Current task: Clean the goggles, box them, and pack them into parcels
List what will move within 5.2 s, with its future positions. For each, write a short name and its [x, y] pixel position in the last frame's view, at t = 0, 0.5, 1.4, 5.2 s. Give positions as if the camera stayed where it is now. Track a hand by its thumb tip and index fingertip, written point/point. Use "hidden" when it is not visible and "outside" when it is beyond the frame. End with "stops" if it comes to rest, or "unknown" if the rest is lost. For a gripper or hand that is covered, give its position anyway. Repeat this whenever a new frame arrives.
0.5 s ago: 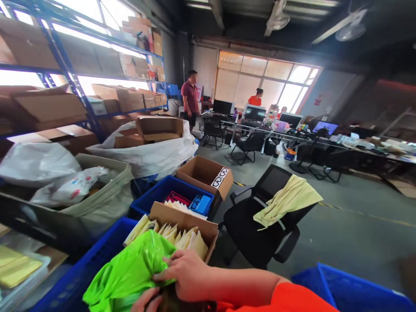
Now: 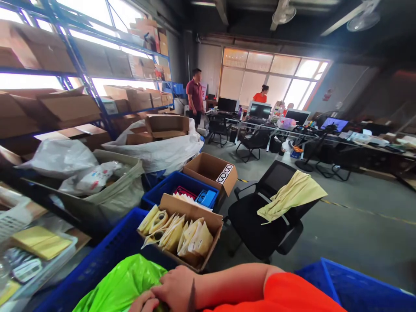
green and grey mailer bag bundle: [124, 288] [139, 273] [39, 240] [43, 283]
right hand: outside/[149, 299] [182, 264]/[166, 253] [137, 273]/[132, 235] outside

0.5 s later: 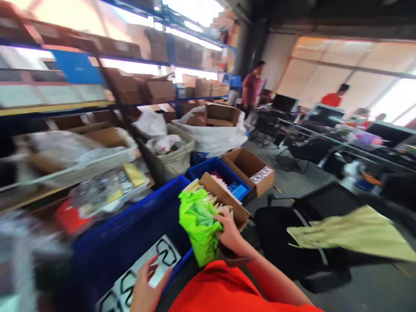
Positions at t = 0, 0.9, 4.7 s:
green and grey mailer bag bundle: [200, 224] [135, 177] [138, 204]
left hand: [160, 276]/[149, 267] [160, 207]/[159, 209] unknown
right hand: [210, 236]/[199, 221] [175, 227]/[175, 197] outside

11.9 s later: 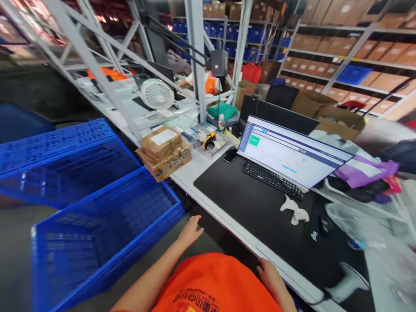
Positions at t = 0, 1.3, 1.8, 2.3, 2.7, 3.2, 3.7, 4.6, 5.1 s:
small labelled cardboard parcel: [161, 141] hidden hidden hidden [236, 190] [235, 192] stops
black computer mouse: [325, 225] [325, 225] [325, 225] [322, 224] [322, 221] [323, 220] [324, 218] [327, 214] [327, 214]
grey handheld barcode scanner: [349, 282] [349, 282] [349, 282] [349, 282] [349, 282] [349, 282] [349, 282] [349, 282] [314, 252]
right hand: [259, 268]/[254, 261] [264, 248]/[262, 250] [309, 240]/[310, 234] [321, 222]/[329, 220] [320, 220]/[325, 217] [321, 220]/[324, 217] [320, 220]/[324, 217] [322, 220]/[331, 218] unknown

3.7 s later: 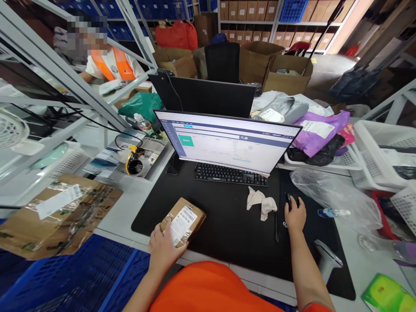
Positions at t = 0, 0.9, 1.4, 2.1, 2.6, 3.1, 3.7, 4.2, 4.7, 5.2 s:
small labelled cardboard parcel: [183, 223] [182, 222] [179, 230] [186, 236] [180, 232] [127, 197] [93, 168] [86, 169] [72, 170] [57, 178]
black computer mouse: [290, 201] [291, 202] [288, 210] [288, 210] [288, 210] [288, 210] [291, 205] stops
grey handheld barcode scanner: [328, 258] [328, 258] [290, 250] [230, 238] [246, 240] [283, 245] [324, 250] stops
left hand: [183, 239]/[168, 219] [185, 239]/[168, 220] [171, 228]/[169, 222] [177, 232]/[178, 216] [168, 230]/[167, 215] [101, 209]/[116, 202] [39, 179]/[72, 169] [35, 174]/[68, 169] [27, 179]/[58, 172] [2, 192]/[51, 176]

